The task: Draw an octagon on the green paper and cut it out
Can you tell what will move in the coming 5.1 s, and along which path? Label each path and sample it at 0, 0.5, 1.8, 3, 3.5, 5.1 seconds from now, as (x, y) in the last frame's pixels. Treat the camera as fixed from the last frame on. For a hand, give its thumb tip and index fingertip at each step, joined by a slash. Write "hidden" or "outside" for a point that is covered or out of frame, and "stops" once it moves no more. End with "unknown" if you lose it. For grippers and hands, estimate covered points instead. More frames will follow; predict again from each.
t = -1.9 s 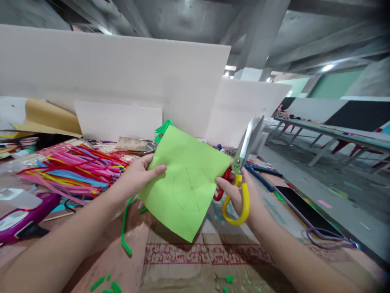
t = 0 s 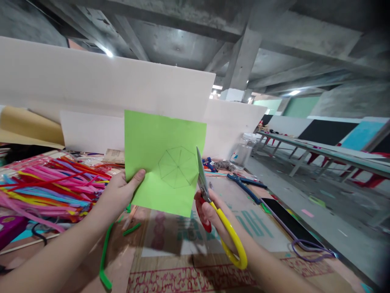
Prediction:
green paper with octagon drawing: (165, 163) (165, 163) (164, 162) (164, 164) (163, 165) (160, 170)
left hand: (147, 169)/(147, 171) (148, 170)/(149, 172) (147, 168)/(149, 172) (148, 169)/(149, 171) (148, 168)/(150, 172) (138, 171)/(138, 174)

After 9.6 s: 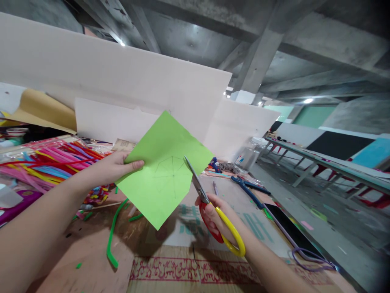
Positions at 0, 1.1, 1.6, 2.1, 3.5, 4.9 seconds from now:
green paper with octagon drawing: (163, 169) (173, 153) (180, 204) (178, 195) (175, 152) (179, 155)
scissors with yellow and red handles: (205, 199) hidden hidden (231, 184) (207, 196) (209, 196)
left hand: (146, 164)/(145, 167) (148, 159)/(149, 157) (156, 197)/(158, 193) (160, 172)/(161, 171) (154, 156)/(154, 158) (159, 161)/(159, 164)

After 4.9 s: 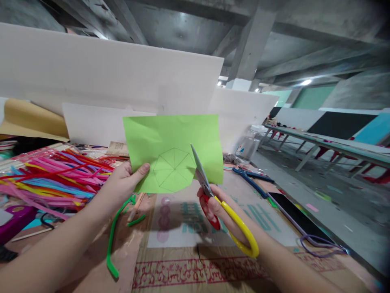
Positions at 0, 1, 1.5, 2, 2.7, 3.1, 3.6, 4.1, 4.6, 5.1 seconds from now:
scissors with yellow and red handles: (209, 193) (208, 191) (207, 191) (207, 192) (207, 192) (208, 192) (207, 192) (206, 192) (204, 198) (202, 199)
left hand: (153, 161)/(155, 164) (154, 162)/(156, 165) (155, 163)/(157, 167) (155, 164)/(157, 169) (155, 164)/(157, 166) (155, 165)/(157, 167) (155, 164)/(157, 167) (153, 162)/(155, 163) (145, 160)/(146, 163) (147, 164)/(148, 166)
right hand: (207, 196)/(199, 198) (205, 195)/(199, 197) (205, 194)/(199, 196) (204, 194)/(199, 197) (204, 194)/(200, 197) (204, 194)/(199, 198) (204, 195)/(200, 198) (204, 196)/(197, 199) (206, 201)/(195, 204) (204, 206)/(194, 205)

